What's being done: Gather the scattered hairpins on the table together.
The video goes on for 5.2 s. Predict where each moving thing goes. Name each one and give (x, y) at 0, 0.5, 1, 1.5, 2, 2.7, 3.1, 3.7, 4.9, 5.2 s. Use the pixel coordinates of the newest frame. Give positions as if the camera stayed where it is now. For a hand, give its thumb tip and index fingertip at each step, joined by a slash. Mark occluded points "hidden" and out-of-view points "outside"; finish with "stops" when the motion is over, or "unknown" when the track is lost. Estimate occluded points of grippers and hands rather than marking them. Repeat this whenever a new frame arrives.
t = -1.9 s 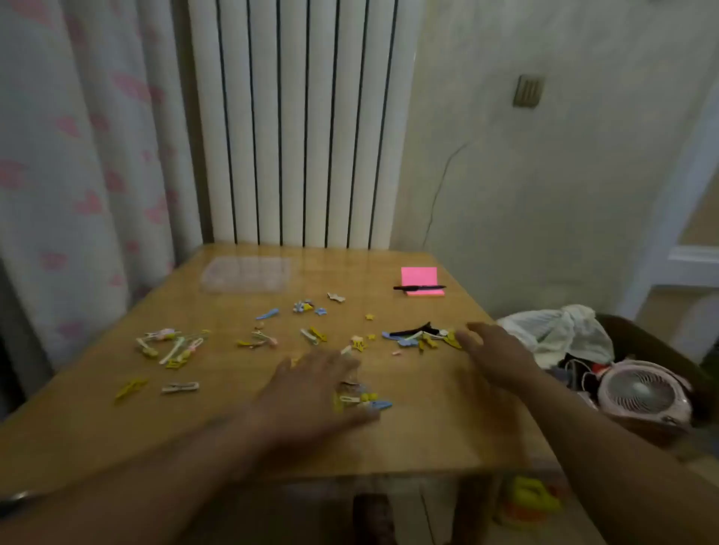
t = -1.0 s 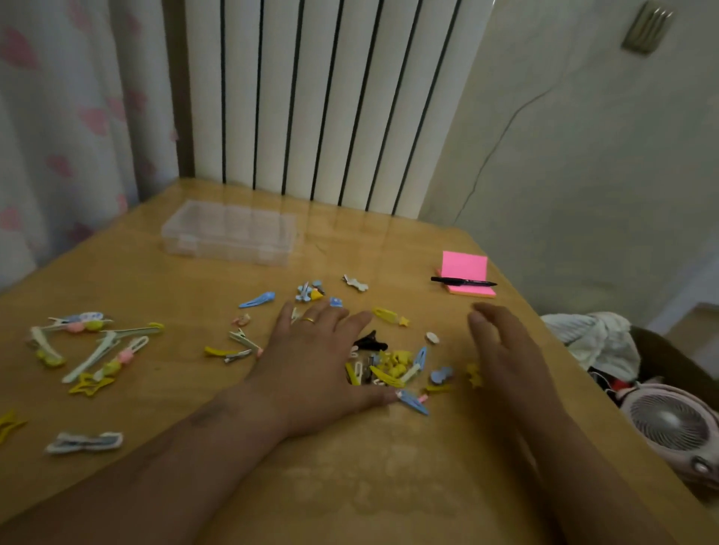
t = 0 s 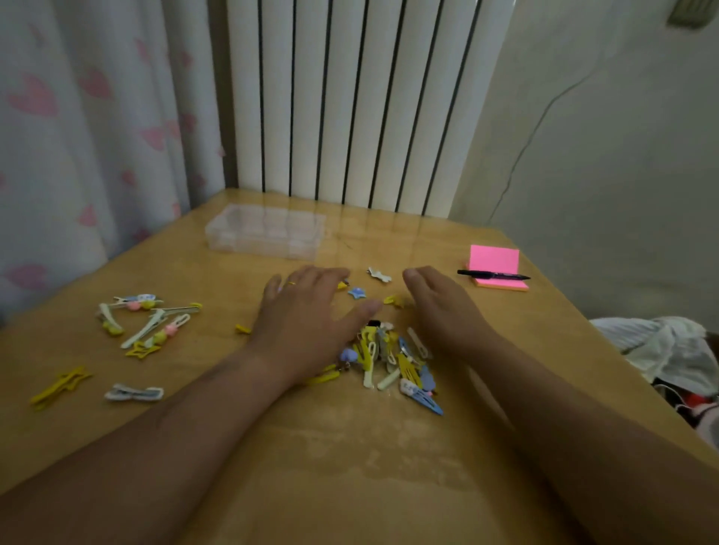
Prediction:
pile of colorful hairpins: (384, 360) (372, 358) (363, 355) (338, 358) (323, 357) (324, 358) (323, 362) (332, 372) (337, 383) (334, 396)
left hand: (379, 303)/(350, 271) (331, 287)/(323, 269) (312, 259)/(316, 284) (316, 277)/(333, 302) (147, 302)/(132, 288) (316, 306)/(325, 308) (282, 333)/(285, 317) (336, 292)/(340, 312) (330, 305)/(352, 321) (349, 318)/(356, 336)
right hand: (409, 272)/(401, 279) (330, 278)/(321, 282) (412, 305)/(400, 315) (374, 313)/(362, 306) (344, 315)/(343, 323) (352, 315)/(346, 326) (354, 308)/(347, 315) (352, 312)/(344, 316) (371, 304)/(349, 293) (360, 312)/(342, 300)

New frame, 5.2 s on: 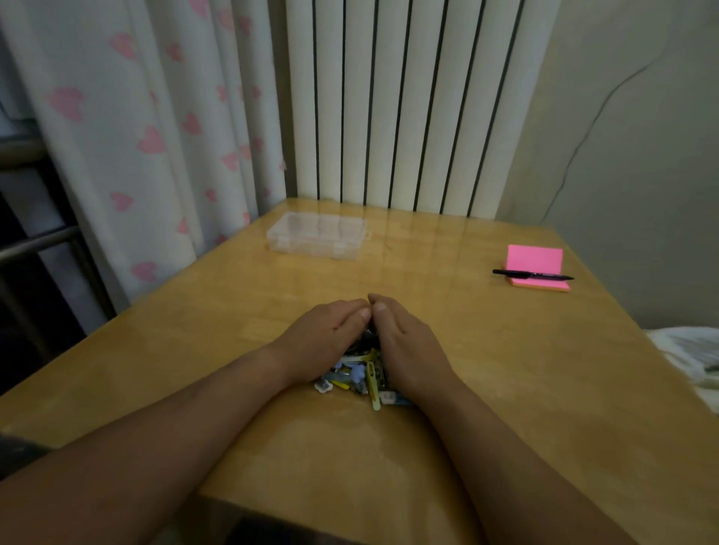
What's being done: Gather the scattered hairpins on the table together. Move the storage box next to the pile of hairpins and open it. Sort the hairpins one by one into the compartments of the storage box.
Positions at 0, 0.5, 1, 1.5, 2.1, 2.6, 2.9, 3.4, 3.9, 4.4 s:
clear plastic storage box: (318, 235) (318, 235) (316, 233) (358, 259) (422, 298) (417, 293) (416, 294) (386, 286) stops
small pale blue hairpin: hidden hidden hidden hidden hidden hidden hidden (367, 333) (351, 330) (373, 309)
left hand: (371, 306)/(380, 324) (347, 284)/(370, 309) (291, 230)/(286, 224) (326, 275)/(316, 257) (380, 294)/(363, 276) (382, 237)/(366, 257) (375, 249)/(356, 258) (334, 266)/(335, 275) (340, 274)/(341, 287) (336, 266)/(338, 279)
right hand: (382, 302)/(370, 293) (410, 292)/(384, 300) (360, 249)/(369, 255) (380, 269)/(413, 252) (433, 333)/(487, 303) (433, 325)/(464, 321) (448, 306)/(466, 310) (391, 301)/(385, 300) (348, 324)/(344, 318) (381, 300)/(378, 299)

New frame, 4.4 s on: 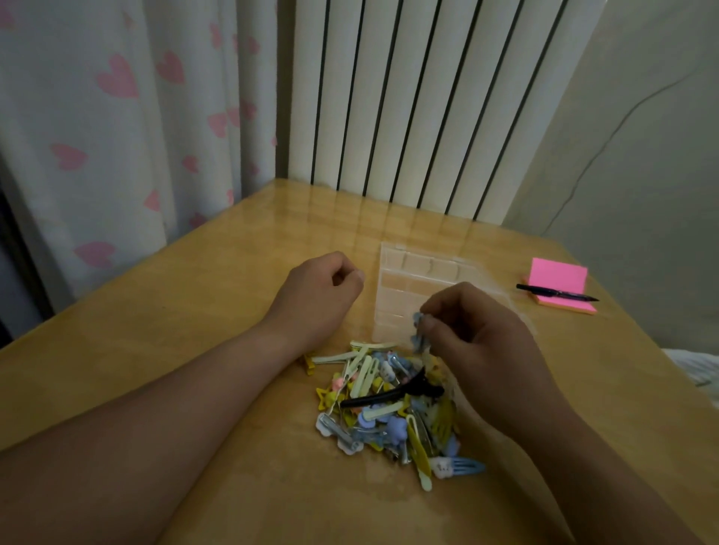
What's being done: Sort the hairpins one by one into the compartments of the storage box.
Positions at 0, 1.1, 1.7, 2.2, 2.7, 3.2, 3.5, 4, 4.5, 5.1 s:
small pale blue hairpin: (419, 334) (390, 297) stops
small light blue hairpin: hidden (387, 368) (387, 368) (390, 370) (430, 266) (404, 296) stops
left hand: (359, 270)/(360, 286) (358, 276)/(360, 295) (365, 284)/(365, 303) (368, 289)/(367, 307) stops
right hand: (425, 322)/(425, 321) (413, 261)/(421, 273) (394, 350)/(381, 337) (393, 359)/(388, 360) (432, 269)/(433, 271) (415, 283)/(415, 285) (423, 301)/(419, 302) (386, 367)/(382, 353) (407, 355)/(401, 355) (407, 366)/(412, 364)

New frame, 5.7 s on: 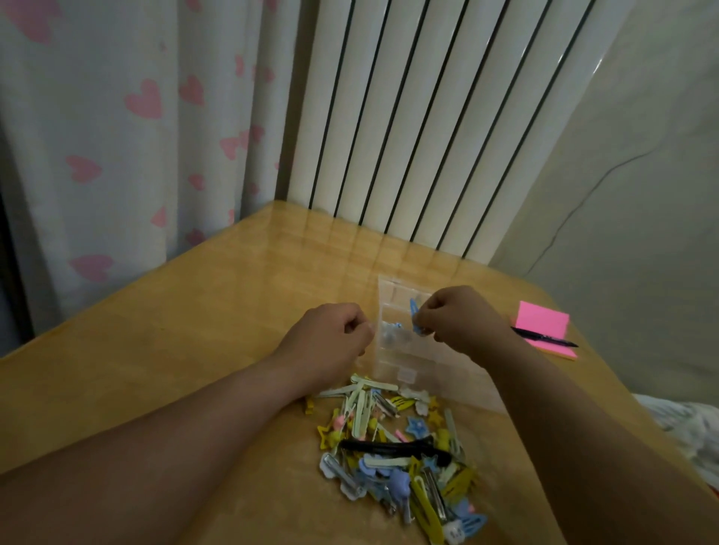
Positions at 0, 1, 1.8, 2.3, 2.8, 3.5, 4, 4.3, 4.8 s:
blue snap hairpin: (415, 314) (397, 336) stops
blue and silver hairpin: (385, 406) (382, 406) (443, 307) (392, 327) (386, 327) stops
cream hairpin with pink bead: hidden hidden hidden hidden (365, 410) (372, 410) (393, 379) (440, 309) (416, 340)
right hand: (419, 322)/(420, 330) (377, 400)/(384, 395) (439, 317)/(443, 324) (387, 323)/(407, 330) (431, 304)/(439, 329) (379, 403)/(386, 407) (403, 348)/(398, 353) (443, 301)/(449, 291) (417, 330)/(422, 333)

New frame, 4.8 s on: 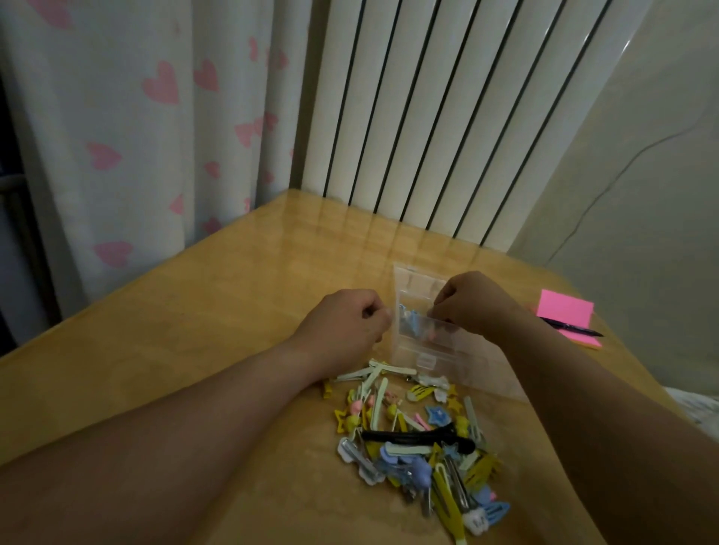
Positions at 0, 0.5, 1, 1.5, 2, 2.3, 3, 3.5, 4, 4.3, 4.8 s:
cream hairpin with yellow bead: (380, 402) (380, 402) (383, 403) (387, 404) (389, 399) (387, 370) (445, 320) (443, 322) (440, 324) stops
pale green and yellow hairpin: hidden hidden hidden hidden (367, 383) (367, 383) (367, 383) (367, 383) (367, 383) (366, 385) (406, 308)
left hand: (388, 307)/(386, 325) (387, 308)/(385, 326) (380, 301)/(384, 317) (381, 304)/(384, 321) (384, 306)/(386, 321) (386, 307)/(387, 321) (390, 305)/(391, 313) (388, 308)/(389, 321) (365, 284)/(376, 297) (366, 286)/(377, 298) (384, 300)/(394, 302)
right hand: (435, 317)/(440, 320) (434, 299)/(432, 304) (383, 401)/(372, 388) (389, 406)/(393, 398) (410, 385)/(378, 365) (397, 377)/(391, 378) (452, 319)/(457, 328) (445, 303)/(451, 320) (387, 367)/(370, 361) (368, 379)/(351, 364) (410, 322)/(412, 323)

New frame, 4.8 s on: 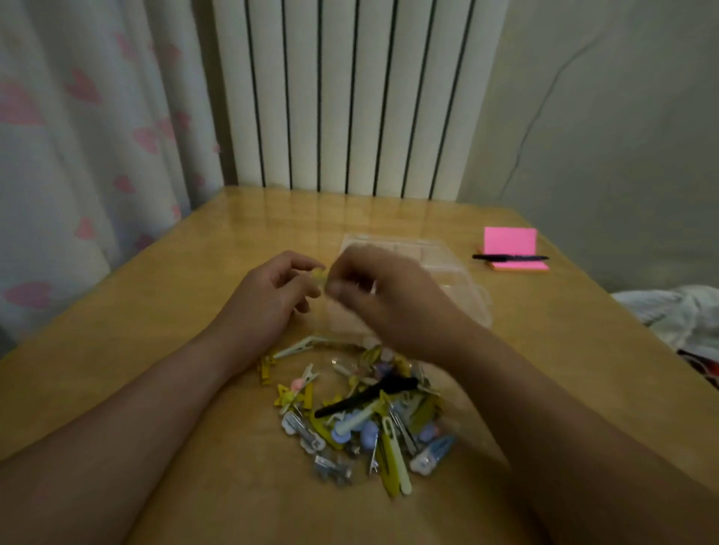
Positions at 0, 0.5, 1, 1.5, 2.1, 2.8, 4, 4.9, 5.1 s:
pale green and yellow hairpin: (321, 276) (383, 263) (372, 282) stops
pink and yellow beaded hairpin: (298, 384) (298, 384) (298, 384) (298, 384) (293, 392) (403, 260) (377, 292) stops
long cream hairpin: (292, 349) (292, 349) (292, 349) (292, 349) (292, 349) (292, 349) (292, 349) (313, 309) (390, 222)
left hand: (313, 275)/(324, 274) (339, 303)/(341, 311) (340, 303)/(342, 310) (337, 299)/(343, 309) (317, 283)/(338, 293) (329, 291)/(340, 293) (321, 288)/(336, 293) (305, 268)/(324, 272) (336, 296)/(346, 296)
right hand: (332, 289)/(335, 290) (386, 268)/(394, 278) (379, 276)/(387, 280) (380, 255)/(388, 267) (297, 391)/(276, 385) (401, 261)/(405, 271) (379, 273)/(376, 272) (327, 314)/(336, 304) (392, 235)/(402, 244)

